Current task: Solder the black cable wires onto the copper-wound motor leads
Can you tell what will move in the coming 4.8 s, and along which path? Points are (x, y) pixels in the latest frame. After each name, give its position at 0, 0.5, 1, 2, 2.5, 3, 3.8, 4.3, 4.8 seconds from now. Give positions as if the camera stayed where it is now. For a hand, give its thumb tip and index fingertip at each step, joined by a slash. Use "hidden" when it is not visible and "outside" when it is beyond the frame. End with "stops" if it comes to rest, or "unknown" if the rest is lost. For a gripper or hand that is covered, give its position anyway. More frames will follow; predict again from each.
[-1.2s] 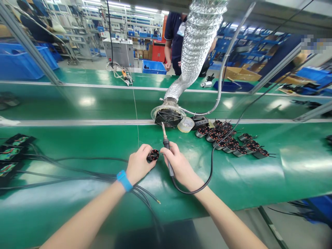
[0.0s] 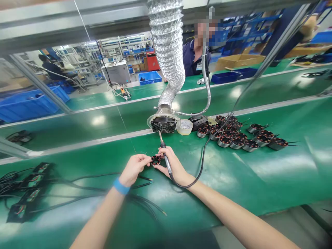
grey soldering iron: (165, 155) (168, 154) (167, 154) (167, 154) (161, 155) (154, 157) (153, 160) (152, 160) (156, 162)
copper-wound motor: (156, 160) (157, 161) (155, 161) (156, 160) (152, 161) (151, 161) (150, 162) (149, 162) (152, 162)
black cable: (93, 176) (93, 176) (93, 176) (92, 176) (86, 179) (82, 182) (84, 181) (87, 181) (89, 181)
left hand: (152, 158)/(150, 163) (165, 153)/(158, 159) (160, 153)/(158, 159) (152, 176)/(149, 175) (144, 160)/(143, 165) (142, 165)/(140, 168) (140, 161)/(139, 164) (144, 166)/(142, 169) (145, 166)/(144, 171)
right hand: (157, 166)/(158, 154) (157, 166)/(161, 151) (157, 165)/(161, 152) (156, 165)/(160, 152) (153, 166)/(154, 153) (143, 162)/(146, 155) (143, 162)/(146, 159) (141, 165)/(142, 158) (147, 163)/(147, 160)

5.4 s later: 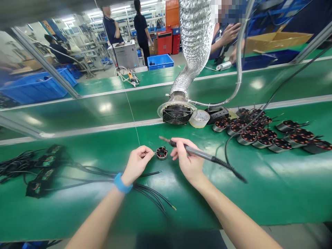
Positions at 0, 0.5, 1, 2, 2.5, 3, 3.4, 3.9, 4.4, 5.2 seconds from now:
grey soldering iron: (191, 150) (191, 154) (194, 151) (168, 148) (168, 150) (160, 155) (164, 155) (162, 155) (164, 153) (161, 155)
copper-wound motor: (162, 153) (162, 153) (162, 153) (160, 153) (153, 156) stops
left hand: (155, 152)/(153, 157) (156, 151)/(155, 156) (156, 151)/(155, 156) (154, 150)/(152, 155) (152, 151)/(150, 156) (152, 153)/(149, 158) (151, 154)/(149, 157) (152, 159)/(151, 161) stops
right hand: (178, 142)/(172, 140) (176, 148)/(169, 152) (181, 144)/(173, 149) (161, 157)/(158, 140) (158, 155)/(157, 141) (158, 155)/(150, 146) (158, 155)/(152, 145) (158, 157)/(150, 148) (159, 156)/(152, 145) (158, 156)/(150, 149)

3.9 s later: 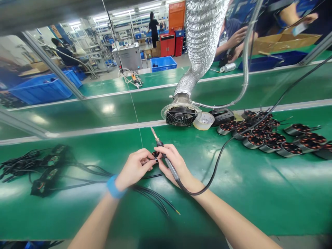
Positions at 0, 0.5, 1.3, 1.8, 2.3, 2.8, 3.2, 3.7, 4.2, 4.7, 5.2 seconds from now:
grey soldering iron: (166, 158) (168, 156) (165, 158) (166, 157) (195, 158) (189, 161) (190, 157) (193, 156) (190, 157) (193, 157) (194, 157)
right hand: (162, 159)/(154, 150) (162, 159)/(157, 147) (161, 159)/(154, 151) (161, 158)/(155, 149) (180, 150)/(174, 155) (175, 154)/(170, 159) (177, 152)/(171, 156) (180, 150)/(174, 155) (176, 151)/(171, 156) (179, 150)/(173, 155) (180, 150)/(174, 155)

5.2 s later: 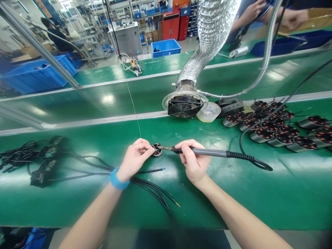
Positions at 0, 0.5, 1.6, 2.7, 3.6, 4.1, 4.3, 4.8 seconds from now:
grey soldering iron: (199, 151) (197, 152) (169, 152) (164, 149) (169, 146) (170, 146) (189, 148) (192, 155)
black cable: (99, 158) (99, 159) (90, 161) (89, 161) (94, 161) (96, 160) stops
left hand: (156, 149)/(154, 154) (155, 150)/(154, 154) (155, 149)/(155, 152) (153, 149)/(155, 152) (155, 146)/(156, 149) stops
right hand: (183, 144)/(176, 149) (181, 147)/(175, 153) (160, 151)/(156, 140) (160, 149)/(152, 140) (159, 154)/(161, 138) (158, 153)/(162, 136) (178, 142)/(174, 139) (179, 147)/(172, 151)

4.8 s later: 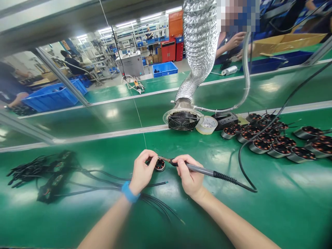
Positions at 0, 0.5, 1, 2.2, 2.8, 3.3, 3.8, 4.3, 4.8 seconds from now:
grey soldering iron: (192, 167) (196, 162) (185, 161) (173, 157) (174, 155) (169, 159) (171, 158) (175, 156) (176, 157)
copper-wound motor: (159, 165) (159, 165) (159, 165) (171, 160) (171, 159) (165, 158) (168, 162) stops
left hand: (157, 156)/(158, 161) (157, 156)/(158, 161) (157, 156)/(158, 161) (164, 152)/(159, 159) (165, 159)/(159, 160) unknown
right hand: (179, 159)/(174, 163) (185, 153)/(178, 159) (175, 155)/(170, 153) (170, 167)/(165, 152) (170, 168)/(166, 150) (166, 171)/(164, 152) (167, 173)/(166, 152) (169, 168)/(165, 151) (169, 168)/(165, 150)

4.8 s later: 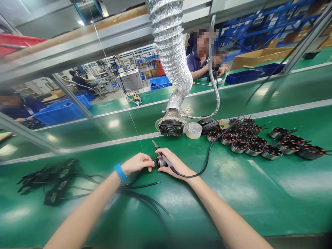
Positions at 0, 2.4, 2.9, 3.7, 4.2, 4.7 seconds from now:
grey soldering iron: (165, 158) (238, 140) (214, 161) (181, 158) (180, 159) (179, 162)
copper-wound motor: (161, 163) (151, 140) stops
black cable: (99, 176) (112, 166) stops
left hand: (156, 164)/(153, 168) (150, 184)/(153, 182) (152, 176)/(156, 183) (158, 163)/(157, 168) (168, 153)/(165, 160) (170, 155)/(167, 160)
right hand: (160, 169)/(156, 153) (242, 151)/(231, 142) (213, 167)/(203, 162) (168, 166)/(173, 155) stops

